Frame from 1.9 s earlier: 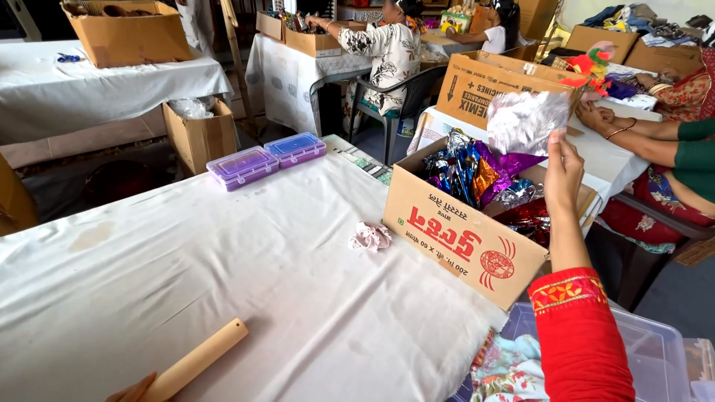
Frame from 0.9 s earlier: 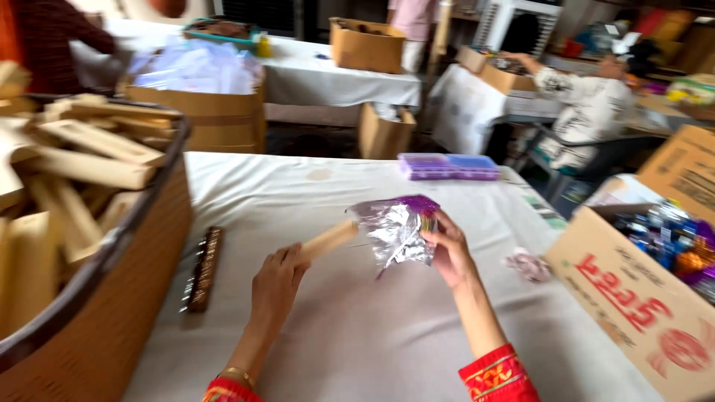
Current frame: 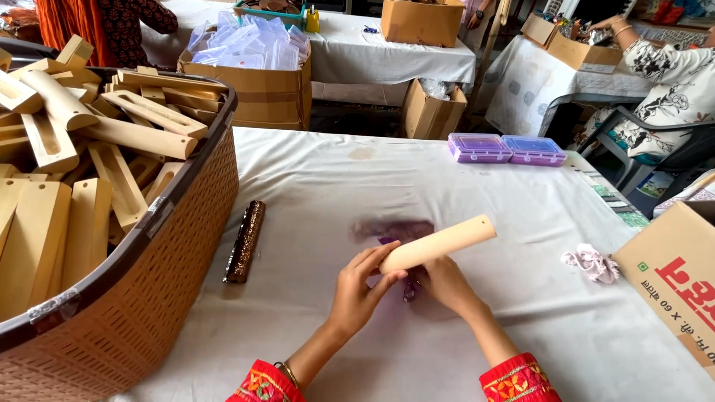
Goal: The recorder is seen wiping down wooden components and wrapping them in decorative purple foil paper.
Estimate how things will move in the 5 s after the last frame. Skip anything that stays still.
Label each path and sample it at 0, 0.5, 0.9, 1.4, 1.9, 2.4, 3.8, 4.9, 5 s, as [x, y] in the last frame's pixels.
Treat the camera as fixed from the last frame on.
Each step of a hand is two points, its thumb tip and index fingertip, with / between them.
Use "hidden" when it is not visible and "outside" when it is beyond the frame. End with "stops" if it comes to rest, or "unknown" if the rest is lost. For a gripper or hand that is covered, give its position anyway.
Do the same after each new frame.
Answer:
half-round wooden holder: [436, 245] [411, 256] [406, 257] [405, 276] [414, 278] [377, 281] hidden hidden hidden
purple foil sheet: [398, 237] [404, 271] [413, 267] [411, 270] [409, 270] [415, 277] [417, 272] [413, 272] [411, 273]
left hand: [405, 274]/[397, 240] [388, 273]/[384, 252] [380, 275]/[375, 256] [380, 292]/[376, 266] [376, 293]/[367, 262] [371, 289]/[369, 266] [383, 283]/[381, 277] [394, 290]/[394, 268] [394, 289]/[392, 268]
right hand: [418, 272]/[409, 254] [406, 304]/[401, 259] [426, 286]/[425, 249] [421, 290]/[422, 267] [426, 290]/[433, 271] [427, 292]/[425, 274] [423, 283]/[420, 271] [424, 269]/[430, 266] [424, 264]/[426, 258]

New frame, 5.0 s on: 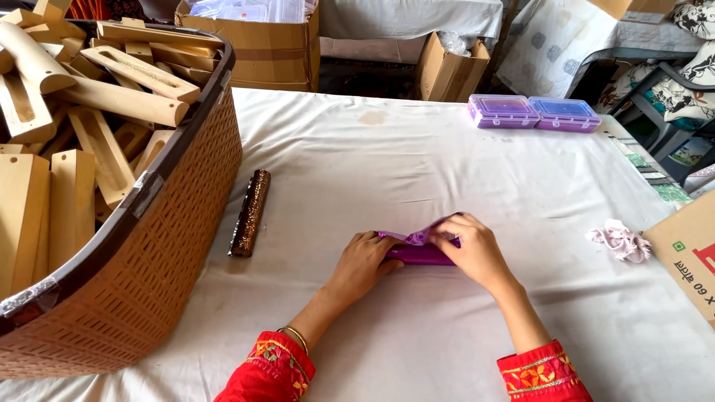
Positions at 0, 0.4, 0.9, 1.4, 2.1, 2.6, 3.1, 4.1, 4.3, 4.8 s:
purple foil sheet: [420, 247] [417, 245] [412, 247] [412, 241] [409, 242] [409, 244] [410, 246] [414, 247] [414, 243] [403, 243]
left hand: [402, 263]/[401, 242] [400, 267]/[394, 244] [402, 269]/[399, 245] [399, 259]/[387, 242] [392, 250]/[365, 226] [386, 243]/[380, 231] [390, 244]/[379, 230] [394, 258]/[390, 241] [386, 250]/[390, 237] [385, 243]/[388, 234]
right hand: [435, 238]/[437, 232] [425, 268]/[428, 243] [422, 270]/[424, 243] [424, 260]/[427, 241] [430, 249]/[432, 239] [432, 250]/[432, 239] [430, 250]/[430, 239] [440, 242]/[429, 231] [436, 240]/[427, 230] [420, 253]/[418, 234]

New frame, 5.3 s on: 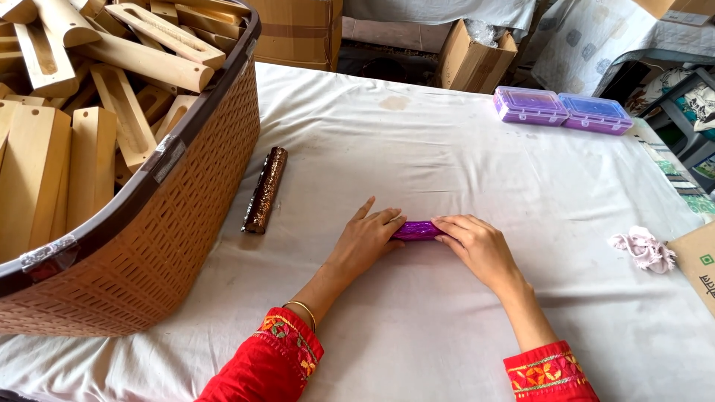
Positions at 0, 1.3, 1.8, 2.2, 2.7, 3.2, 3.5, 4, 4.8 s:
purple foil sheet: [418, 230] [420, 232] [369, 190] [320, 185] [312, 186] [299, 182] [298, 181] [296, 184] [303, 179]
left hand: [403, 247]/[403, 219] [400, 244]/[395, 228] [363, 211]/[347, 211] [320, 202]/[303, 203] [309, 202]/[294, 204] [296, 200]/[280, 199] [293, 201]/[277, 199] [287, 201]/[274, 199] [293, 190]/[292, 193]
right hand: [439, 237]/[435, 220] [437, 238]/[437, 217] [431, 241]/[439, 200] [433, 241]/[437, 202] [433, 244]/[436, 206] [434, 246]/[434, 209] stops

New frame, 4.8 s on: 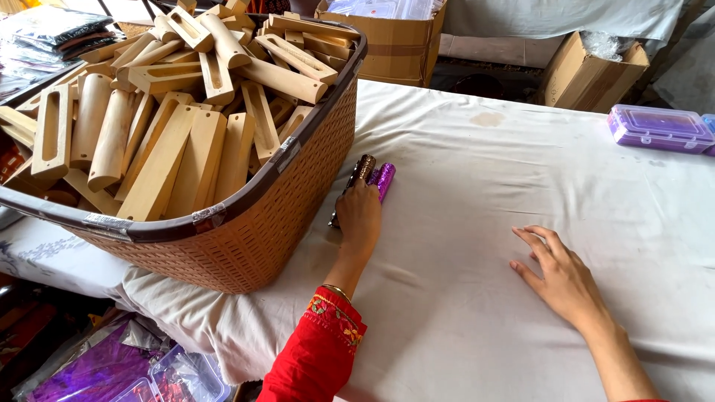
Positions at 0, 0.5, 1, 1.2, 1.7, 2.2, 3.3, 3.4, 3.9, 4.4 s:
purple foil sheet: [382, 184] [381, 185] [379, 183] [380, 185] [379, 187] [379, 185] [392, 187] [392, 186] [486, 240] [476, 249]
left hand: [372, 194]/[371, 196] [373, 206]/[367, 189] [376, 205]/[366, 197] [384, 208]/[367, 195] [378, 210]/[360, 183] [377, 205]/[366, 199] [400, 216]/[379, 195] [394, 220]/[379, 190] [464, 260]/[466, 222] [459, 258]/[474, 228]
right hand: [512, 267]/[516, 232] [512, 268]/[515, 233] [512, 267]/[515, 233] [512, 266]/[515, 232] [511, 267]/[514, 233] [512, 266]/[515, 233] [513, 266]/[516, 232] [513, 266]/[515, 232] [497, 268]/[498, 241] [512, 261]/[498, 247]

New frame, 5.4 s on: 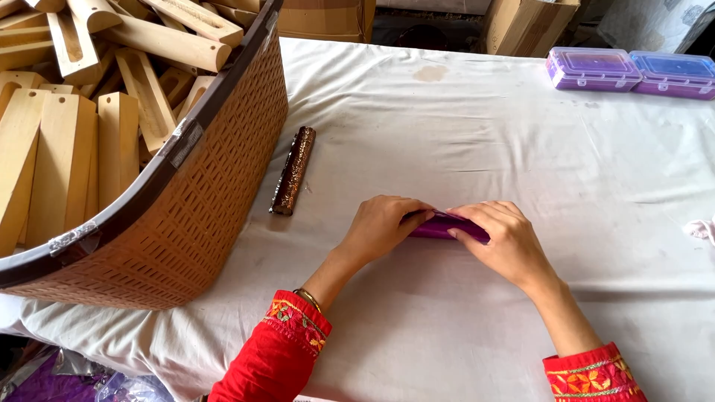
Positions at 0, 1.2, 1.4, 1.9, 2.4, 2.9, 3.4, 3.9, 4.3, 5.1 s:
purple foil sheet: [442, 227] [423, 233] [432, 233] [443, 229] [444, 225] [451, 230] [449, 230] [450, 229] [465, 239] [450, 227]
left hand: [429, 214]/[431, 213] [465, 294]/[460, 271] [443, 253]/[450, 244] [430, 233]/[436, 222] [438, 226]/[435, 212] [442, 253]/[437, 232] [437, 258]/[441, 228] [438, 232]/[430, 204] [432, 248]/[442, 226] [431, 232]/[437, 212]
right hand: [452, 232]/[453, 214] [466, 221]/[461, 208] [466, 225]/[458, 208] [465, 224]/[458, 209] [459, 240]/[461, 209] [463, 229]/[466, 215] [462, 238]/[461, 216] [461, 241]/[461, 216] [468, 239]/[458, 224] [463, 225]/[461, 216]

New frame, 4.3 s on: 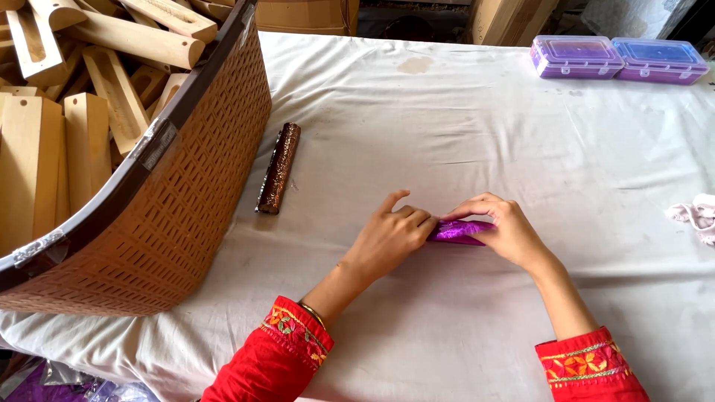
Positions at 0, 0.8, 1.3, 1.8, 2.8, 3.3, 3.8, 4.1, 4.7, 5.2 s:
purple foil sheet: [456, 231] [441, 219] [433, 216] [306, 130] [271, 135] [263, 162] stops
crumpled pale pink cloth: [694, 217] [694, 217] [694, 217] [694, 217] [694, 217] [694, 217] [686, 204] [539, 183] [454, 207] [456, 202]
left hand: [423, 242]/[433, 219] [421, 225]/[427, 205] [419, 231]/[421, 199] [298, 157]/[279, 141] [287, 156]/[284, 151] [431, 240]/[427, 229] [431, 240]/[426, 229] [432, 248]/[432, 229] [438, 298]/[438, 252] [194, 294]/[202, 274]
right hand: [459, 231]/[448, 216] [454, 217]/[451, 208] [445, 225]/[445, 206] [450, 224]/[448, 202] [447, 223]/[444, 202] [619, 187]/[659, 166] [664, 200]/[689, 197] [559, 192]/[556, 176] [456, 223]/[466, 203] [458, 213]/[463, 198]

